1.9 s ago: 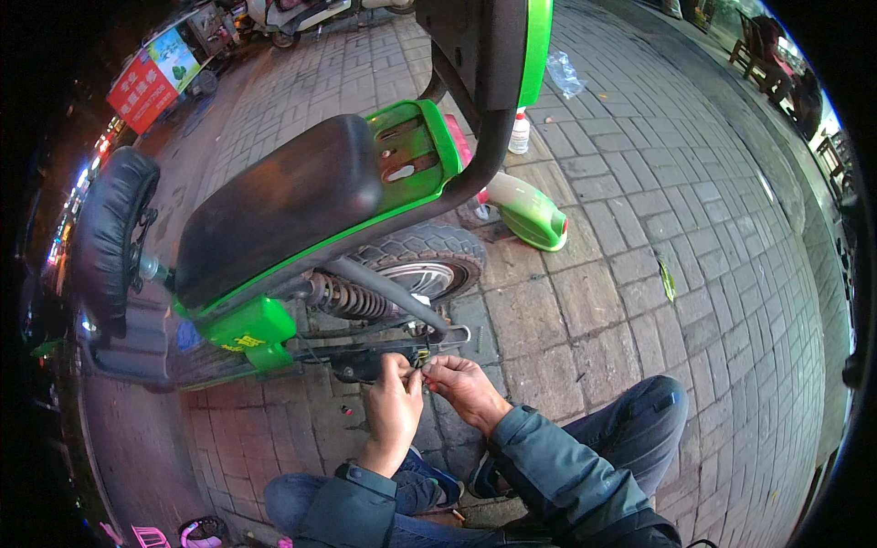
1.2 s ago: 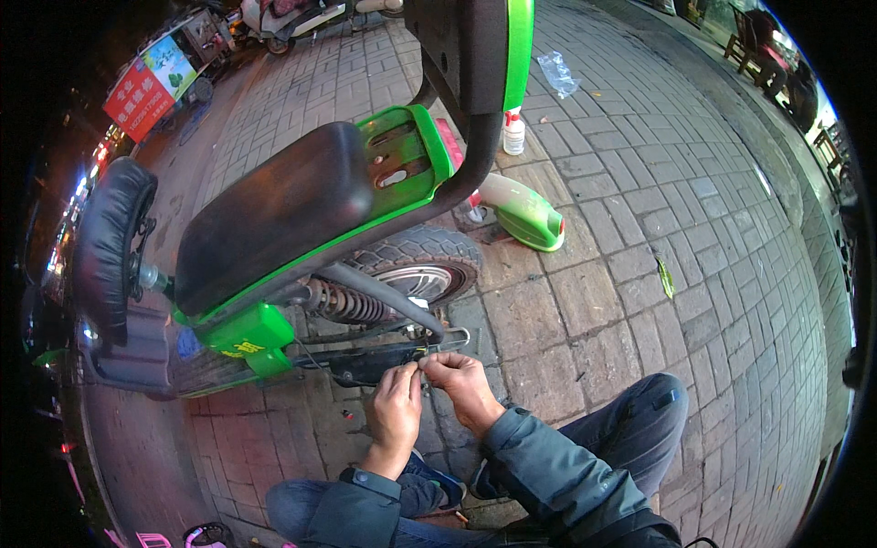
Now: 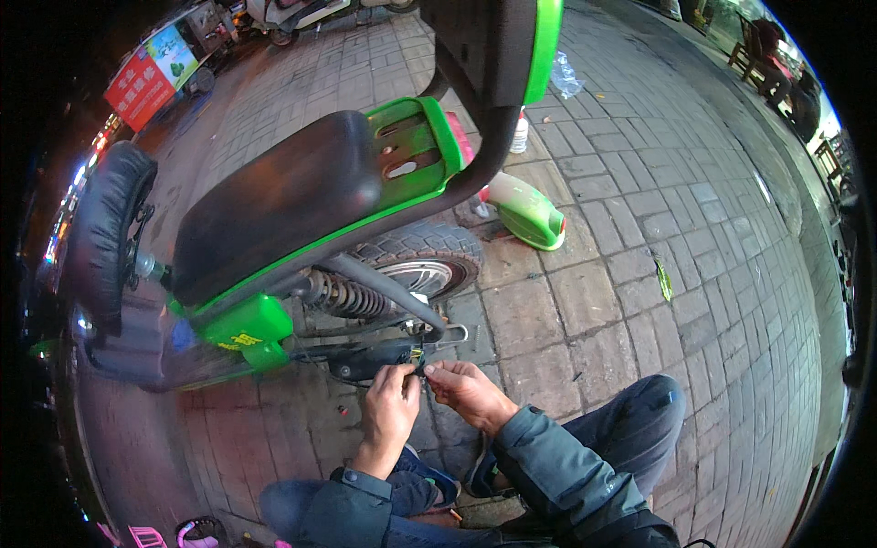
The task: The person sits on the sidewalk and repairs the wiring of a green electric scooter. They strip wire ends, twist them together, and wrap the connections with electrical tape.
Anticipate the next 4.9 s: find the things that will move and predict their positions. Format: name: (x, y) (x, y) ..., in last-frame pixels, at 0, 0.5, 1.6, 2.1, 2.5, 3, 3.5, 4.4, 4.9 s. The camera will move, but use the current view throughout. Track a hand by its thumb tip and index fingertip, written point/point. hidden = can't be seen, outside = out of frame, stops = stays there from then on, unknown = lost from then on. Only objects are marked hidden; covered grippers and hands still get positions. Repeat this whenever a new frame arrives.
bundle of thin colored scooter wires: (418, 362) (415, 360) (416, 359) (416, 360) (414, 359) (415, 359) (416, 360) (409, 354) (400, 359)
left hand: (415, 378)/(412, 369) (411, 370)/(408, 370) (413, 379)/(408, 370) (407, 366)/(406, 369) (407, 368)/(400, 366) (415, 378)/(412, 371) (414, 372)/(412, 365) (404, 368)/(400, 365) (386, 355)/(385, 359)
right hand: (428, 366)/(430, 378) (421, 362)/(417, 364) (422, 355)/(424, 367) (424, 356)/(424, 367) (416, 360)/(414, 365) (419, 358)/(417, 361) (422, 358)/(420, 365) (413, 382)/(417, 362) (405, 384)/(407, 374)

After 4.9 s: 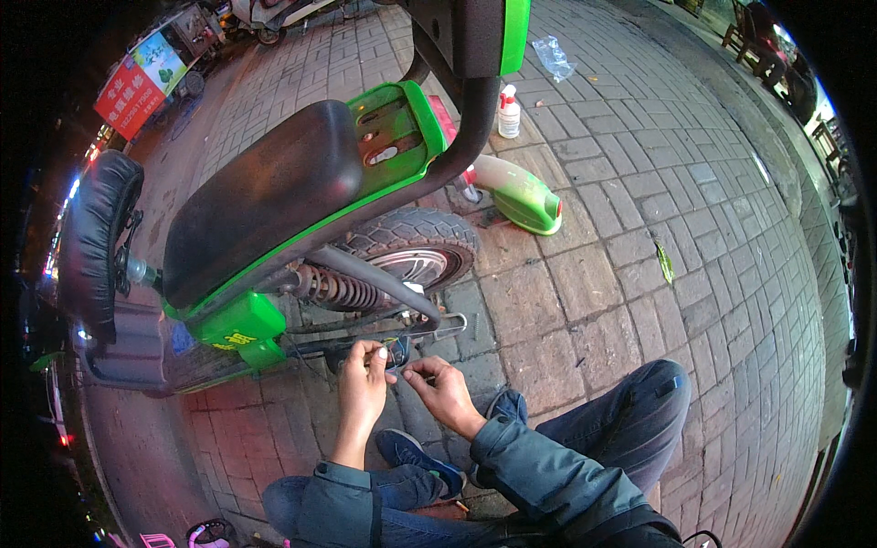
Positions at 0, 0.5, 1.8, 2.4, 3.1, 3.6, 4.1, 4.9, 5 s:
left hand: (383, 348)/(383, 351) (381, 345)/(384, 348) (384, 365)/(393, 363) (374, 363)/(377, 363) (392, 377)/(395, 362) (390, 372)/(393, 358) (397, 368)/(403, 358) stops
right hand: (404, 377)/(406, 366) (409, 368)/(410, 369) (394, 352)/(389, 355) (406, 355)/(396, 351) (406, 377)/(416, 361) (400, 373)/(402, 365) (421, 338)/(430, 324) (397, 344)/(400, 343) (397, 345)/(401, 344)

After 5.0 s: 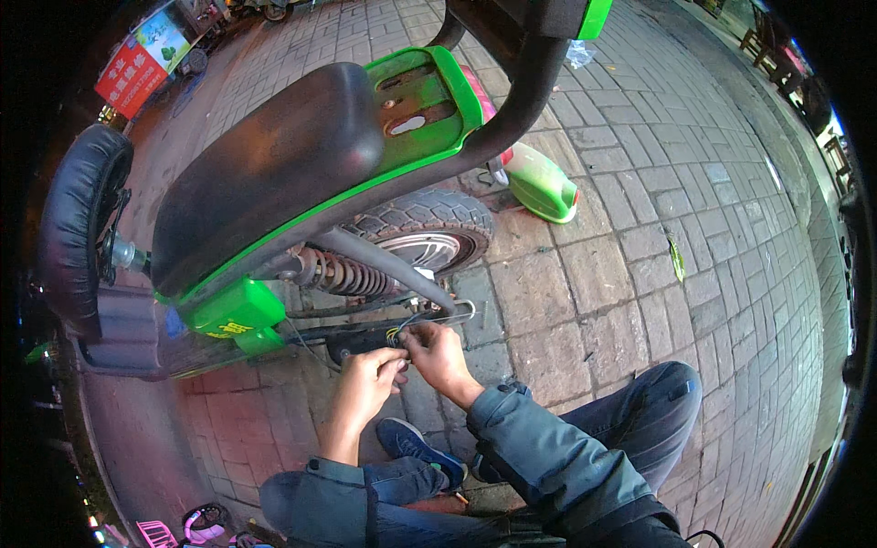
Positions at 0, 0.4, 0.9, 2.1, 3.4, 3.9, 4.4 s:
bundle of thin colored scooter wires: (399, 333) (415, 327) (420, 330) (424, 326) (423, 330) (423, 332) (428, 328)
left hand: (399, 360)/(407, 352) (409, 344)/(414, 338) (416, 343)/(416, 340) (419, 339)/(419, 336) (423, 344)/(424, 345) (420, 345)/(424, 345) (417, 349)/(423, 339)
right hand: (404, 333)/(407, 333) (421, 336)/(421, 334) (424, 344)/(425, 341) (438, 349)/(440, 325) (435, 357)/(433, 343) (431, 355)/(433, 342) (444, 349)/(447, 330)

